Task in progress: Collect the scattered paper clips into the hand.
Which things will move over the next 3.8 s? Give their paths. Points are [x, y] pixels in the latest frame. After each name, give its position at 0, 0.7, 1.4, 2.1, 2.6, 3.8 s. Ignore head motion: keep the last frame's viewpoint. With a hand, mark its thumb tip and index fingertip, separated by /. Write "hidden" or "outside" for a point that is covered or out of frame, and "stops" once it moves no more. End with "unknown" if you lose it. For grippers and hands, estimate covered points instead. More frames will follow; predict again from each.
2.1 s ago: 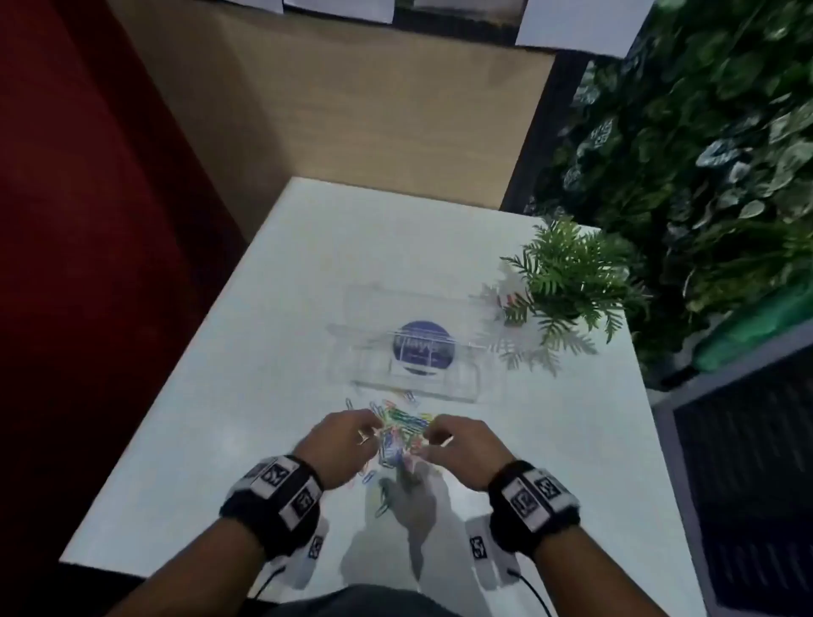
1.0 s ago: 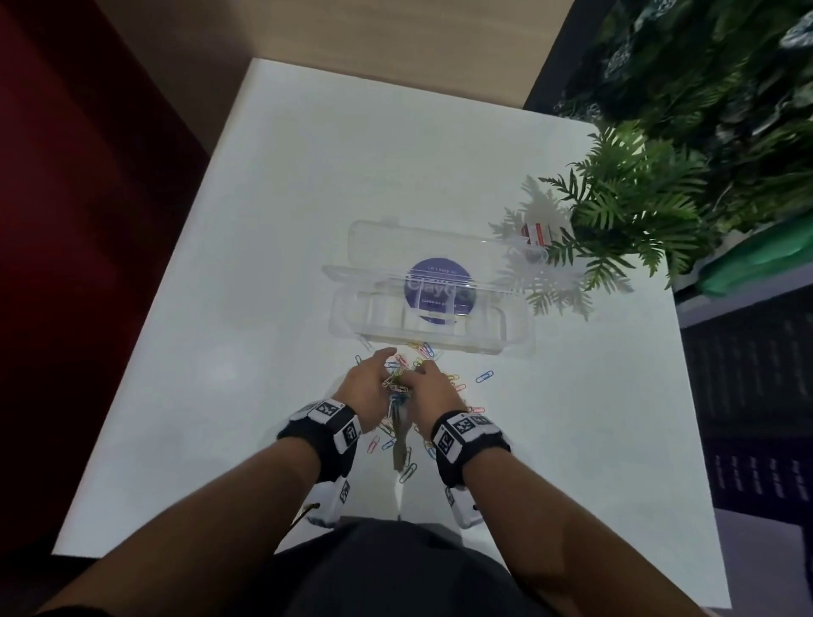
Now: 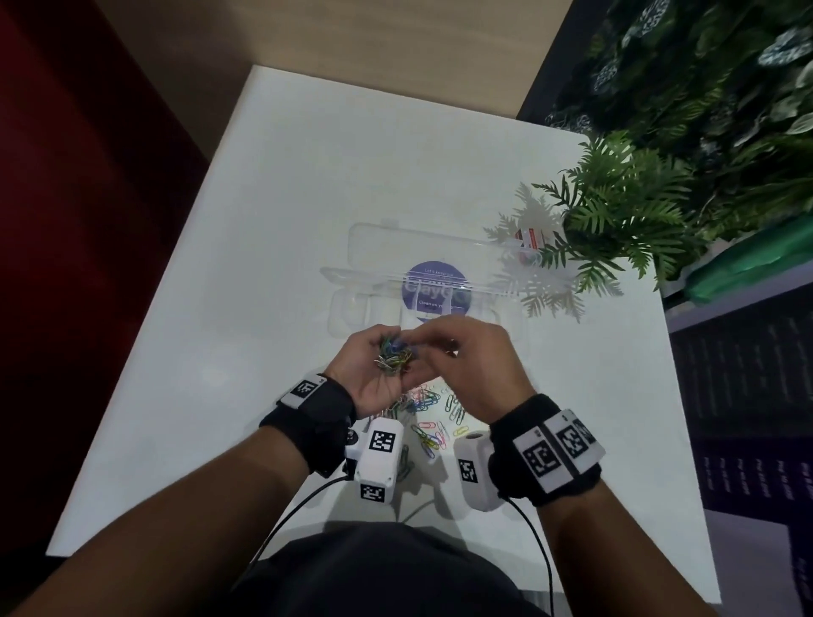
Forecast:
bunch of colored paper clips: [394, 355] [397, 351] [391, 343] [353, 339] [323, 344] [340, 352]
left hand: [403, 334]/[428, 346] [399, 314]/[422, 330] [393, 318]/[434, 320] [353, 318]/[385, 317] [317, 314]/[357, 321] [331, 309]/[376, 330]
right hand: [420, 348]/[407, 339] [400, 342]/[395, 325] [416, 353]/[411, 338] [393, 336]/[382, 335] [369, 301]/[356, 297] [405, 302]/[408, 309]

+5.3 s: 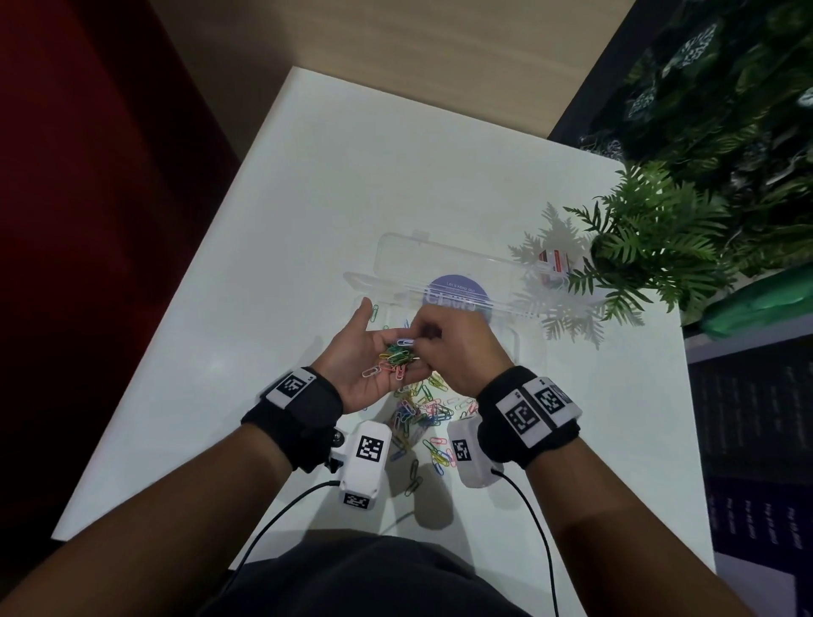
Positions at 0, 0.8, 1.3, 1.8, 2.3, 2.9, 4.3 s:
bunch of colored paper clips: [398, 356] [399, 357] [368, 361] [379, 344] [389, 347] [403, 346] [405, 357]
left hand: [373, 300]/[436, 340] [393, 312]/[432, 340] [349, 297]/[421, 334] [342, 294]/[405, 328] [359, 292]/[429, 327] [380, 297]/[440, 329] [392, 305]/[439, 332]
right hand: [421, 340]/[411, 339] [444, 331]/[438, 332] [381, 382]/[369, 385] [464, 319]/[459, 316] [393, 358]/[383, 339] [429, 334]/[418, 335] [415, 346]/[407, 352]

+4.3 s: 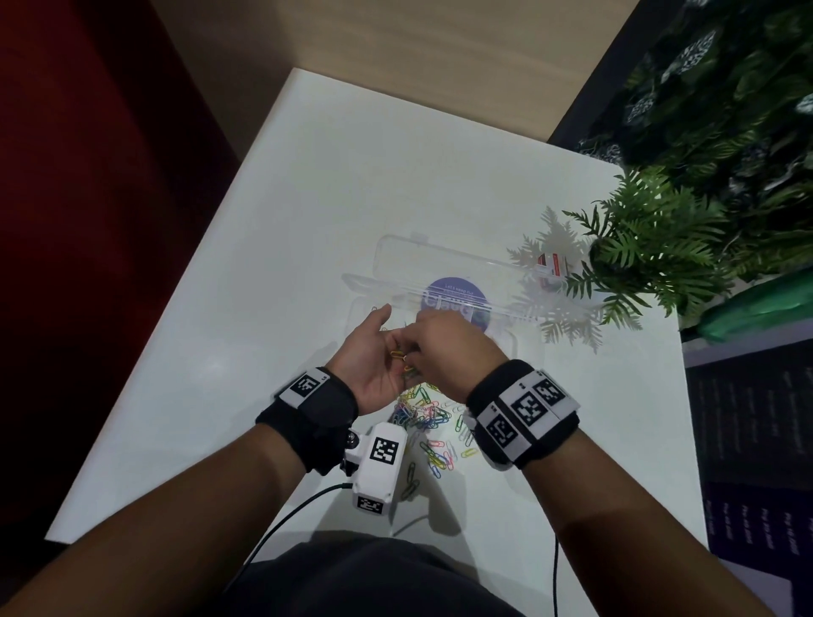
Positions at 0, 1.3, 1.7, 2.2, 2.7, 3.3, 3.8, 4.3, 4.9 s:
bunch of colored paper clips: [403, 360] [388, 351] [385, 347] [392, 356] [396, 361] [402, 352] [387, 345] [384, 347] [391, 352]
left hand: [391, 308]/[438, 335] [377, 312]/[415, 333] [369, 310]/[410, 329] [389, 322]/[430, 339] [379, 305]/[436, 334] [377, 304]/[434, 333] [360, 300]/[413, 328] [366, 298]/[426, 326] [367, 295]/[427, 330]
right hand: [413, 349]/[405, 355] [469, 313]/[467, 315] [467, 307]/[457, 312] [419, 349]/[401, 347] [405, 354]/[388, 361] [406, 323]/[403, 327] [494, 330]/[481, 329] [387, 377]/[384, 375] [394, 332]/[390, 336]

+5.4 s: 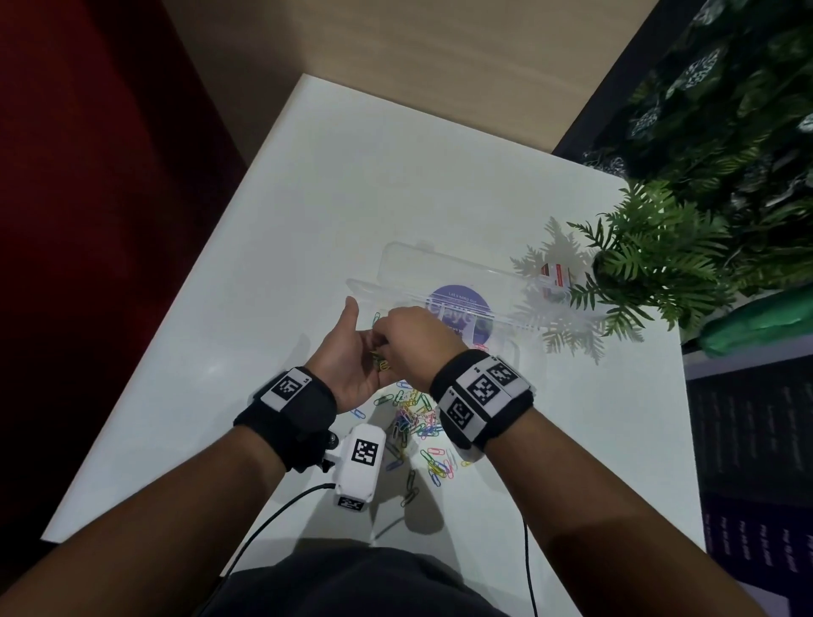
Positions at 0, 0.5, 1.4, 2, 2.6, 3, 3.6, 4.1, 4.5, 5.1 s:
bunch of colored paper clips: [377, 360] [368, 353] [338, 355] [332, 355] [346, 347] [362, 349] hidden hidden hidden hidden
left hand: [354, 299]/[415, 333] [341, 293]/[403, 328] [322, 304]/[356, 331] [318, 305]/[347, 328] [359, 328]/[359, 324] [379, 319]/[373, 323] [358, 318]/[358, 314] [369, 326]/[368, 316] [371, 327]/[368, 321] [371, 328]/[367, 324]
right hand: [389, 348]/[379, 348] [379, 337]/[372, 342] [388, 309]/[389, 310] [396, 309]/[395, 311] [383, 307]/[378, 311] [390, 324]/[387, 324] [420, 314]/[401, 313] [414, 340]/[389, 324] [410, 338]/[393, 326] [409, 333]/[398, 334]

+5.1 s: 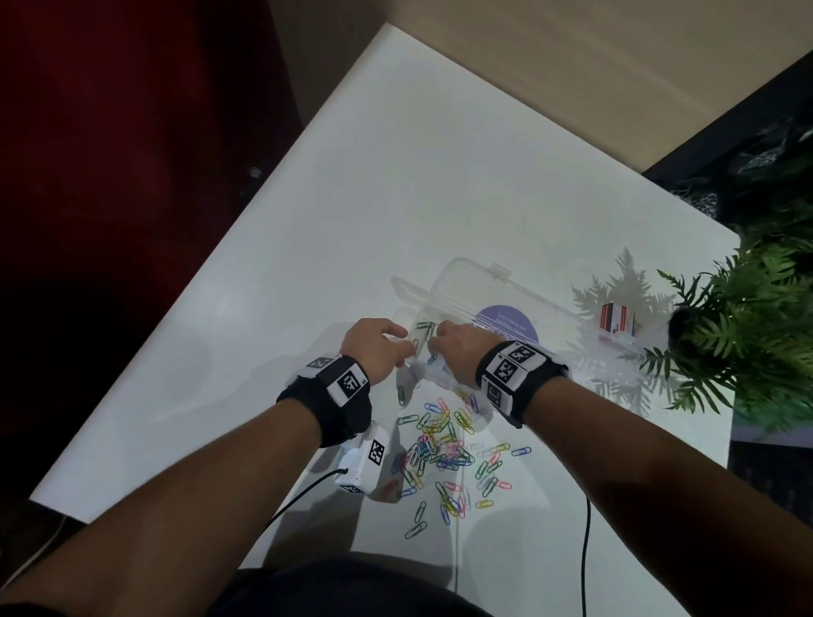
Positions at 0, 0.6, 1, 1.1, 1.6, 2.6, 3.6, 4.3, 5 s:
bunch of colored paper clips: hidden hidden [411, 356] [419, 363] [440, 395] hidden [449, 386] [431, 381] hidden
left hand: [411, 342]/[406, 336] [399, 328]/[406, 335] [402, 305]/[442, 328] [408, 311]/[449, 334] [430, 330]/[484, 376] [425, 343]/[481, 405] [431, 311]/[473, 358] [410, 303]/[459, 347] [398, 304]/[449, 346]
right hand: [451, 356]/[437, 351] [488, 336]/[479, 347] [480, 341]/[474, 340] [470, 349]/[465, 338] [468, 410]/[464, 418] [444, 422]/[422, 417] [585, 399]/[580, 400] [445, 384]/[434, 371] [417, 386]/[402, 371]

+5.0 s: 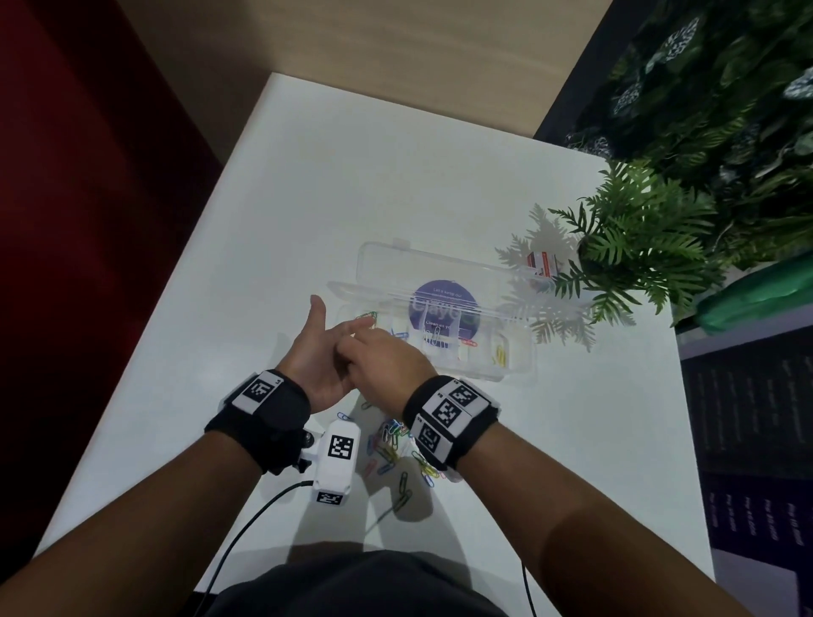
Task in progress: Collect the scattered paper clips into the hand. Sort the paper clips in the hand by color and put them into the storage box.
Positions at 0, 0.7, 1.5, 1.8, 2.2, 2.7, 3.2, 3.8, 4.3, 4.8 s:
bunch of colored paper clips: [395, 440] [395, 440] [411, 419] [402, 416] [403, 415] [406, 410] [415, 377] [431, 390] [433, 397] [428, 404]
left hand: [317, 293]/[379, 320] [332, 338]/[339, 338] [381, 424]/[391, 378] [386, 429]/[398, 402] [379, 421]/[386, 396] [355, 394]/[373, 378] [399, 349]/[433, 370] [425, 348]/[466, 358] [423, 348]/[469, 363] [416, 337]/[468, 374]
right hand: [355, 360]/[340, 352] [398, 316]/[390, 313] [432, 426]/[434, 389] [400, 447]/[406, 383] [394, 414]/[398, 408] [418, 420]/[406, 417] [409, 378]/[398, 371] [453, 364]/[439, 359] [432, 359]/[433, 366] [425, 371]/[423, 373]

